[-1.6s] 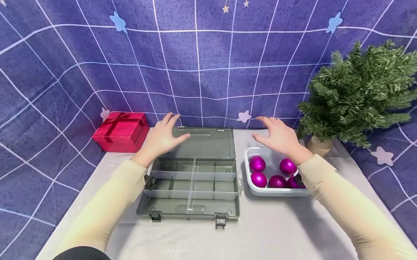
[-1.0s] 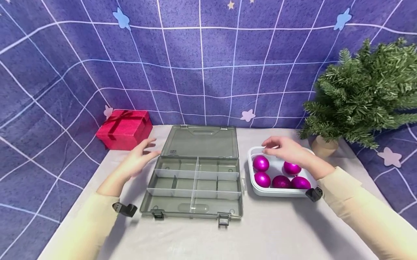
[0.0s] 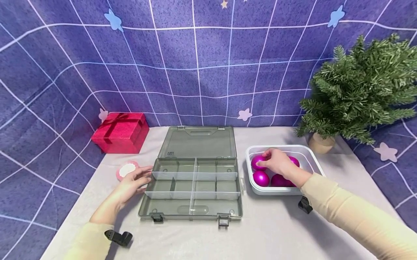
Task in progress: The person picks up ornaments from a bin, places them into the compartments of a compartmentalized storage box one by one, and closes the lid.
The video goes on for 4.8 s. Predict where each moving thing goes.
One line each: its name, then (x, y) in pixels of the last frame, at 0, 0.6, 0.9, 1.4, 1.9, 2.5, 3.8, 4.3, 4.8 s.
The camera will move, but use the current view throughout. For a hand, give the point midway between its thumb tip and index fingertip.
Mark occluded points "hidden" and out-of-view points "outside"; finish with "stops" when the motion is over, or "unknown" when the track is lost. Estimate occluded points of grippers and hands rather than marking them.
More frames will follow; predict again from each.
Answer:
shiny magenta ball ornament: (259, 162) (257, 149) (228, 141) (182, 159) (171, 163) (164, 169) stops
right hand: (256, 161) (253, 146) (225, 140) (178, 157) (168, 161) (166, 165) (251, 155) (257, 168) (256, 178)

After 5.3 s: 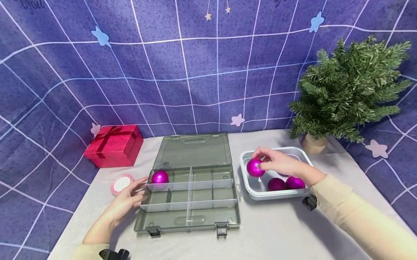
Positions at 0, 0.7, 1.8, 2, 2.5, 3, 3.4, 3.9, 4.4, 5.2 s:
shiny magenta ball ornament: (255, 168) (200, 159) (179, 174) (181, 175) (181, 179) stops
shiny magenta ball ornament: (285, 166) (285, 166) (285, 166) (285, 166) (285, 166) (285, 166) (285, 166) (285, 166) (282, 168) (264, 157)
right hand: (251, 165) (198, 156) (175, 172) (176, 174) (180, 171) (213, 149) (252, 138) (277, 152) (276, 166) (261, 153)

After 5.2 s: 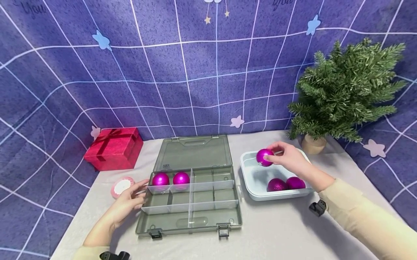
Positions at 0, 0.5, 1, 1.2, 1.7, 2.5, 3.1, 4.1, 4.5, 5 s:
shiny magenta ball ornament: (265, 157) (222, 157) (205, 169) (205, 172) (202, 177) stops
glittery magenta ball ornament: (276, 186) (276, 186) (276, 186) (276, 186) (276, 186) (276, 186) (276, 186) (275, 185) (265, 167) (233, 160)
right hand: (261, 154) (219, 155) (203, 166) (202, 169) (201, 174) (211, 162) (253, 162) (271, 185) (261, 166) (232, 157)

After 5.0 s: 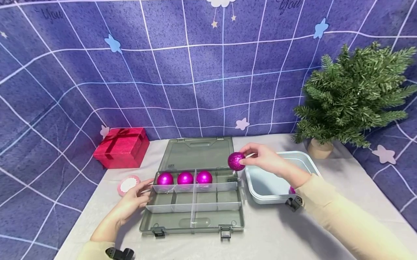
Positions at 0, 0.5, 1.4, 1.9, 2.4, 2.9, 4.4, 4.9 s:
glittery magenta ball ornament: (237, 161) (224, 170) (225, 178) stops
shiny magenta ball ornament: (293, 190) (293, 190) (293, 190) (293, 190) (293, 190) (297, 189) (205, 166) (173, 190)
right hand: (236, 159) (222, 168) (225, 173) (255, 168) (288, 184) (290, 187) (201, 165) (171, 188)

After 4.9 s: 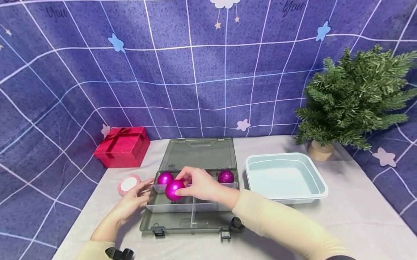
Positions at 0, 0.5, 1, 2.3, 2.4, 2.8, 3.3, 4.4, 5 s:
shiny magenta ball ornament: (175, 190) (166, 194) (165, 194) stops
translucent gray storage box lid: (199, 154) (199, 154) (199, 154) (199, 154) (199, 154) (199, 154) (199, 154) (198, 148) (195, 142)
left hand: (147, 189) (147, 189) (148, 189) (150, 156) (152, 150) (157, 141) (158, 145) (155, 135) (145, 131)
right hand: (172, 188) (164, 191) (164, 192) (196, 161) (204, 152) (226, 134) (226, 137) (228, 135) (233, 130)

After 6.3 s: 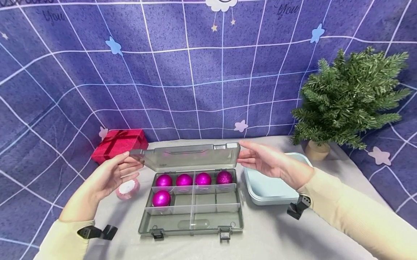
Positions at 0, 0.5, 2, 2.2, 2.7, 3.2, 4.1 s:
translucent gray storage box lid: (189, 158) (190, 176) (193, 198) stops
left hand: (128, 159) (122, 185) (136, 200) (143, 196) (188, 211) (218, 225) (219, 225)
right hand: (235, 147) (237, 172) (243, 193) (244, 194) (247, 202) (247, 203) (243, 228)

